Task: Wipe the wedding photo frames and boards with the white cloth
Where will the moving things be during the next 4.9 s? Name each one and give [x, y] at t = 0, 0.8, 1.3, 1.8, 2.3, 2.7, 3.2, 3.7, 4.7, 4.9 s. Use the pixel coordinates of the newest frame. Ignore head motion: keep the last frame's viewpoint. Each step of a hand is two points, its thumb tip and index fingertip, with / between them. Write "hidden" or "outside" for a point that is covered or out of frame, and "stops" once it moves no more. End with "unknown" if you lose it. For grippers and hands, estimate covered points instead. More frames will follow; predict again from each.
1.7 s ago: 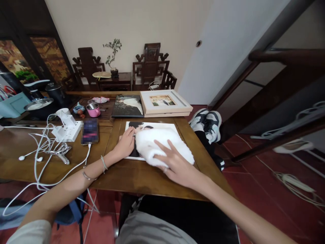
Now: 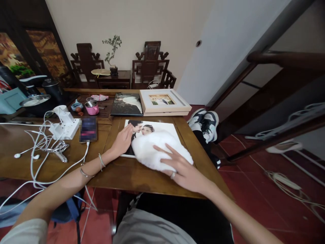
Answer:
white fluffy cloth: [160, 152] [173, 125] [177, 150] [170, 127] [174, 141] [167, 131] [164, 138] [166, 152] [169, 160] [169, 138]
left hand: [132, 130]/[134, 125] [137, 139]/[138, 129] [137, 138]/[137, 128] [135, 136]/[136, 128] [135, 137]/[136, 129] stops
right hand: [163, 168]/[155, 165] [166, 128]/[161, 126] [179, 167]/[171, 166] [165, 131]/[161, 130] [171, 151]/[164, 150] [163, 143]/[155, 140] [161, 150]/[153, 148] [165, 171]/[153, 167] [170, 180]/[162, 176] [167, 150]/[159, 148]

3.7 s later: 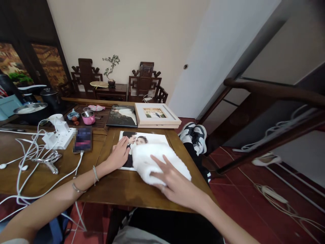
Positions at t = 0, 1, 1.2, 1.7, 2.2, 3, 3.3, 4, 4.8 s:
white fluffy cloth: [159, 163] [162, 172] [162, 150] [145, 160] [151, 137] [170, 163] [166, 156] [170, 168] [164, 155]
left hand: [129, 148]/[130, 139] [128, 148]/[131, 139] [128, 148]/[131, 140] [127, 141]/[127, 134] [130, 150]/[133, 141] stops
right hand: [158, 183]/[147, 179] [163, 193]/[155, 188] [160, 162]/[153, 159] [143, 179]/[134, 178] [144, 137]/[142, 136] [171, 180]/[166, 181] [166, 170]/[161, 169] [174, 190]/[169, 188] [163, 169]/[155, 167]

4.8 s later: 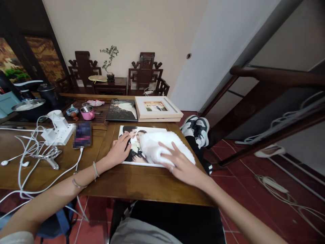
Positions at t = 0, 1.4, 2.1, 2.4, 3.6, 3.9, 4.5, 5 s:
white fluffy cloth: [165, 148] [152, 134] [164, 155] [155, 135] [145, 128] [167, 142] [164, 130] [171, 163]
right hand: [163, 163]/[155, 161] [147, 142]/[140, 139] [165, 171]/[158, 170] [146, 144]/[141, 140] [139, 131]/[137, 130] [162, 151]/[158, 148] [160, 133]/[157, 131] [171, 182]/[170, 184]

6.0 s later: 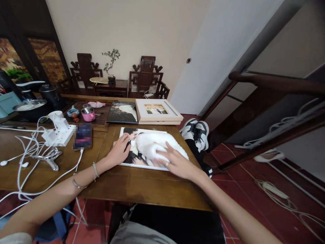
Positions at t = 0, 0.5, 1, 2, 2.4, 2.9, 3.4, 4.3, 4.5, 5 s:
white fluffy cloth: [160, 147] [159, 153] [151, 132] [151, 140] [158, 158] [139, 129] [167, 139] [165, 140] [172, 161] [164, 131]
left hand: [130, 145]/[132, 137] [130, 145]/[131, 136] [130, 145]/[132, 138] [128, 139]/[130, 133] [130, 143]/[133, 136] stops
right hand: [157, 159]/[150, 157] [154, 167]/[147, 164] [143, 136]/[139, 136] [140, 150]/[136, 144] [160, 176]/[156, 176] [135, 129]/[134, 134] [163, 145]/[159, 143] [161, 147]/[156, 144] [172, 178]/[168, 178] [162, 131]/[159, 132]

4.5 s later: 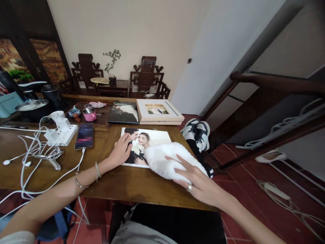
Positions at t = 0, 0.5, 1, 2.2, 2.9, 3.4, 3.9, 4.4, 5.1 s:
white fluffy cloth: [173, 161] [165, 131] [169, 159] [156, 134] [154, 143] [156, 151] [161, 140] [159, 156] [139, 131]
right hand: [174, 178]/[170, 178] [163, 131]/[160, 132] [170, 177]/[164, 176] [147, 143]/[142, 137] [148, 154]/[142, 151] [150, 164]/[144, 160] [151, 148]/[146, 143] [160, 172]/[155, 168] [136, 133]/[133, 134]

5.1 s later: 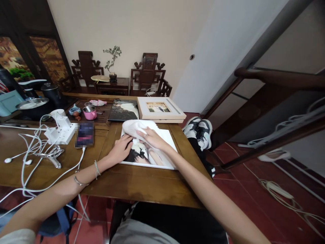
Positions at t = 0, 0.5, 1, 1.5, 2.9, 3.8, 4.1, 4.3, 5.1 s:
white fluffy cloth: [140, 129] [170, 158] [167, 135] [173, 164] [160, 130] [155, 130] [159, 161] [163, 145] [166, 148]
right hand: [136, 131]/[133, 132] [167, 173]/[161, 172] [163, 138]/[160, 136] [173, 182]/[169, 182] [152, 137]/[148, 133] [146, 140]/[141, 134] [156, 180]/[147, 176] [160, 158]/[154, 155] [166, 160]/[162, 156]

